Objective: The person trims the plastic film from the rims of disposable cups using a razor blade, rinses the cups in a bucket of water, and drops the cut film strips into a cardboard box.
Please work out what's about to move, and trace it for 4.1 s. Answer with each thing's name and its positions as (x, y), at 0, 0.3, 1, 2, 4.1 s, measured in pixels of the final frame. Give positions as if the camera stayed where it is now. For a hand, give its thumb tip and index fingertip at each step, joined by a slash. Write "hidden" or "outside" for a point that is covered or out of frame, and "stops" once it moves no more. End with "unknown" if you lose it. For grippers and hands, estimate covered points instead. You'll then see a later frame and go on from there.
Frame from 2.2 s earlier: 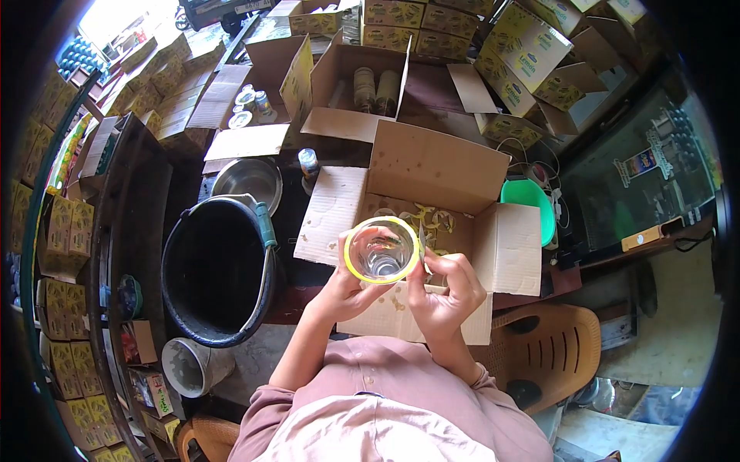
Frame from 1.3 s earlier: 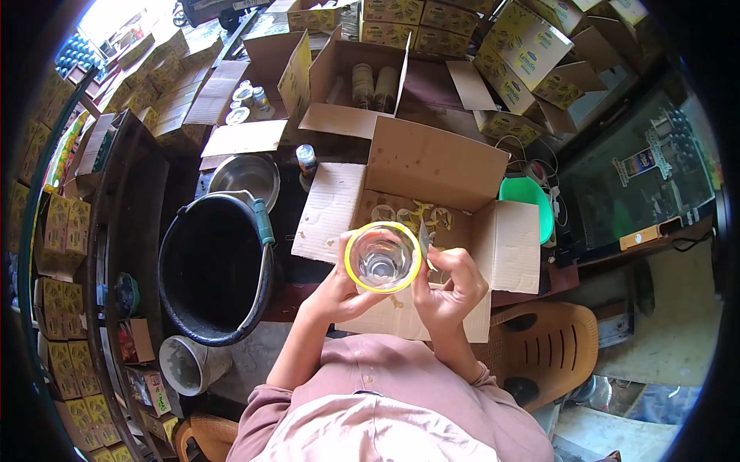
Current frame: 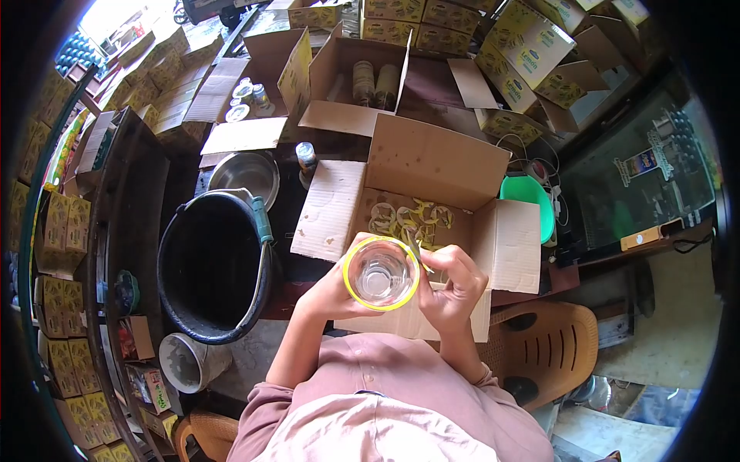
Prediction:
clear plastic cup with printed label: (380, 274) (377, 273) (376, 268) (378, 259) (358, 269)
metal razor blade: (414, 246) (414, 248) (423, 247) (432, 232) hidden
left hand: (390, 310)/(394, 249) (382, 318)/(394, 250) (388, 306)/(394, 246) (387, 294)/(395, 239) (324, 257)/(363, 224)
right hand: (417, 263)/(420, 254) (416, 265)/(419, 256) (424, 261)/(429, 257) (428, 251)/(434, 244) (428, 248)/(423, 210)

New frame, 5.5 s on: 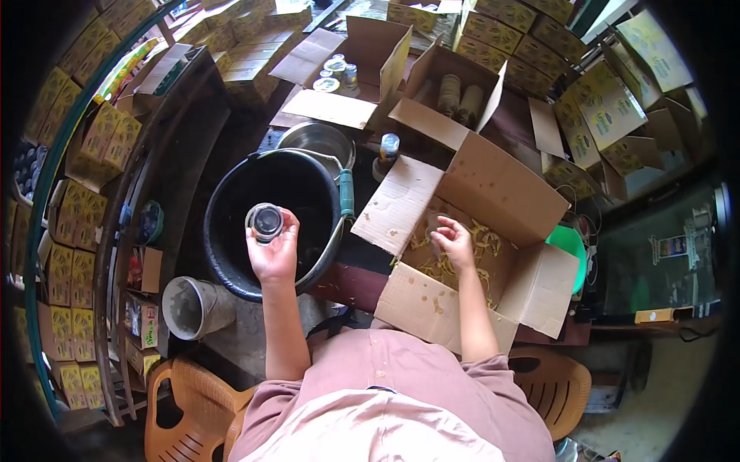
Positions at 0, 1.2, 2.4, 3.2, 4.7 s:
clear plastic cup with printed label: (266, 222) (328, 136) hidden (378, 147) (378, 147)
metal razor blade: (434, 226) (464, 251) (461, 263) (455, 257) (315, 199)
clear plastic cup with yellow lemon seal: (326, 85) (326, 85) (326, 85) (328, 86) (273, 219)
left hand: (251, 223)/(265, 208) (329, 151)/(317, 115) (377, 171)/(383, 156) (335, 96)/(314, 81) (298, 229)/(226, 197)
right hand: (431, 234)/(438, 218) (464, 251)/(471, 238) (460, 265)/(472, 255) (453, 257)/(467, 251) (338, 213)/(327, 191)

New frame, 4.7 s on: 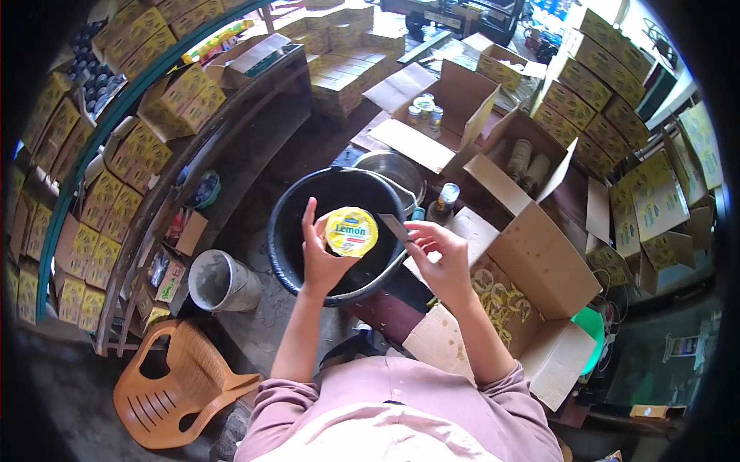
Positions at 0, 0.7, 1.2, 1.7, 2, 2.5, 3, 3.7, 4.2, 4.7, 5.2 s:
metal razor blade: (395, 228) (337, 235) (339, 240) (345, 242) (359, 241) (364, 218) (357, 204) (322, 220) (330, 226) (335, 235) (428, 258)
clear plastic cup with yellow lemon seal: (350, 232) (338, 235) (340, 239) (344, 239) (344, 237) (336, 237) (336, 231) stops
left hand: (368, 248)/(313, 198) (358, 253)/(297, 206) (360, 256)/(301, 204) (364, 257)/(304, 204) (363, 254)/(301, 204) (359, 249)/(300, 209) (355, 248)/(300, 216) (347, 236)/(289, 219) (347, 236)/(289, 219) (349, 239)/(288, 219) (349, 237)/(292, 210)
right hand: (411, 246)/(408, 224) (369, 250)/(350, 231) (365, 249)/(343, 235) (369, 250)/(346, 237) (393, 254)/(369, 244) (379, 236)/(374, 198) (368, 218)/(366, 184) (344, 230)/(329, 222) (349, 236)/(334, 229) (362, 243)/(345, 236) (439, 277)/(436, 259)

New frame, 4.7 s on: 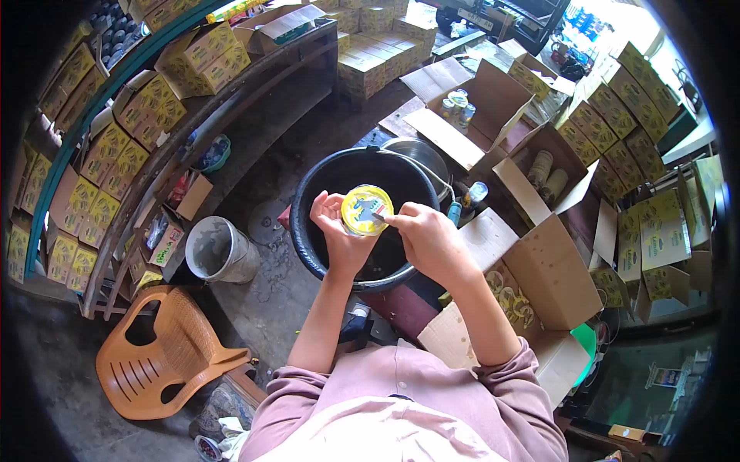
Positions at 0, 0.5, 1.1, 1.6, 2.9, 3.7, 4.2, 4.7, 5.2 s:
metal razor blade: (380, 217) (467, 254) (499, 301) (506, 303) (492, 293) (496, 291) (511, 301) (515, 305) (520, 299)
clear plastic cup with yellow lemon seal: (367, 211) (371, 210) (358, 220) (355, 222) (351, 205) (365, 266) (364, 190) (371, 253) (358, 262)
left hand: (389, 223)/(329, 193) (387, 221)/(335, 184) (365, 236)/(399, 184) (356, 236)/(349, 211) (364, 210)/(338, 198) (373, 275)/(362, 257) (381, 196)/(355, 166) (380, 262)/(361, 244) (361, 273)/(342, 257)
right hand: (407, 230)/(390, 220) (475, 274)/(476, 256) (499, 318)/(506, 303) (506, 319)/(512, 307) (495, 309)/(500, 294) (495, 309)/(501, 293) (508, 316)/(526, 296) (513, 319)/(528, 302) (518, 314)/(530, 299)

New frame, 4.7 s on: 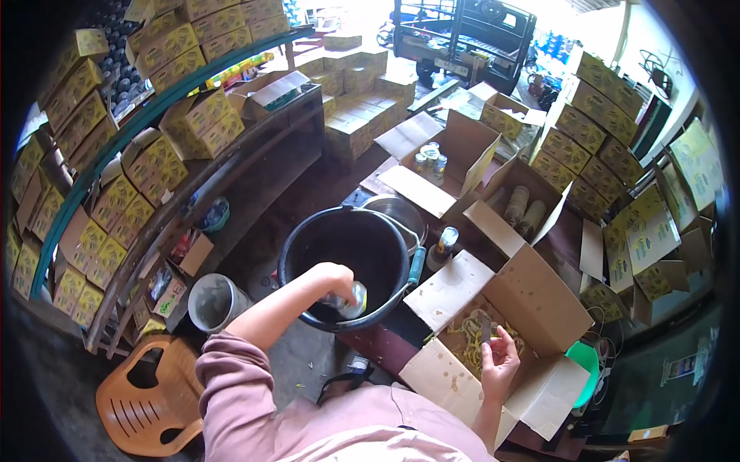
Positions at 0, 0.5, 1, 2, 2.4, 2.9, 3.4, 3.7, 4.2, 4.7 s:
metal razor blade: (486, 333) (490, 327) (503, 325) (520, 322) (518, 323) (514, 331) (528, 339) (516, 352) (515, 343) (520, 335)
clear plastic cup with yellow lemon seal: (348, 299) (337, 307) (369, 249) (495, 329) (494, 330) (491, 336) (495, 351) (498, 355) (500, 342) (501, 337)
yellow printed lid film piece: hidden hidden hidden (500, 328) (500, 328) (499, 332) (508, 345) (513, 344) (517, 333) (522, 331)
left hand: (356, 305)/(340, 292) (340, 317)/(323, 304) (367, 228)/(373, 220) (487, 351)/(505, 305) (485, 352)/(499, 305) (479, 357)/(496, 312) (475, 381)/(504, 351) (467, 384)/(490, 381) (473, 356)/(503, 331) (490, 354)/(504, 317)
right hand: (486, 346)/(499, 328) (490, 341)/(501, 325) (495, 342)/(506, 328) (530, 342)/(533, 328) (526, 340)/(528, 329) (520, 343)/(525, 331) (523, 348)/(543, 331) (519, 351)/(526, 345) (526, 354)/(531, 344) (529, 348)/(533, 339)

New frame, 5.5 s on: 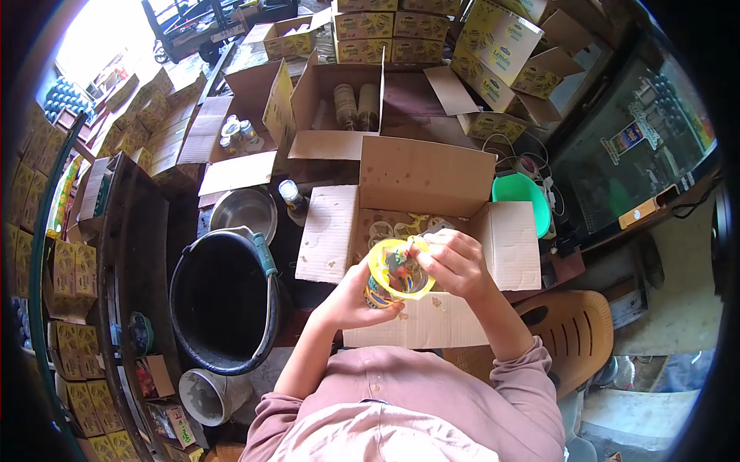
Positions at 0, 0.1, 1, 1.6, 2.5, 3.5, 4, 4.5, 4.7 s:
metal razor blade: (410, 256) (410, 256) (418, 248) (422, 242) (454, 232) (440, 233) (444, 232) (448, 231) hidden
clear plastic cup with yellow lemon seal: (397, 274) (398, 280) (399, 300) (403, 290) (401, 280) (378, 283) (396, 267) (399, 292) (397, 295)
yellow printed lid film piece: (410, 246) (412, 248) (415, 242) (426, 227) hidden (421, 236) (415, 207) hidden hidden
left hand: (399, 307)/(398, 259) (397, 318)/(406, 271) (362, 309)/(418, 320) (366, 291)/(417, 311) (397, 278)/(409, 274) (360, 266)/(396, 290) (391, 298)/(396, 256) (384, 322)/(392, 261) (385, 327)/(392, 266)
right hand: (421, 262)/(422, 259) (421, 263)/(426, 261) (414, 266)/(415, 261) (436, 234)/(433, 231) (450, 236)/(451, 220) (429, 244)/(427, 238) (449, 245)/(436, 208) (455, 241)/(454, 230) (453, 248)/(448, 232)

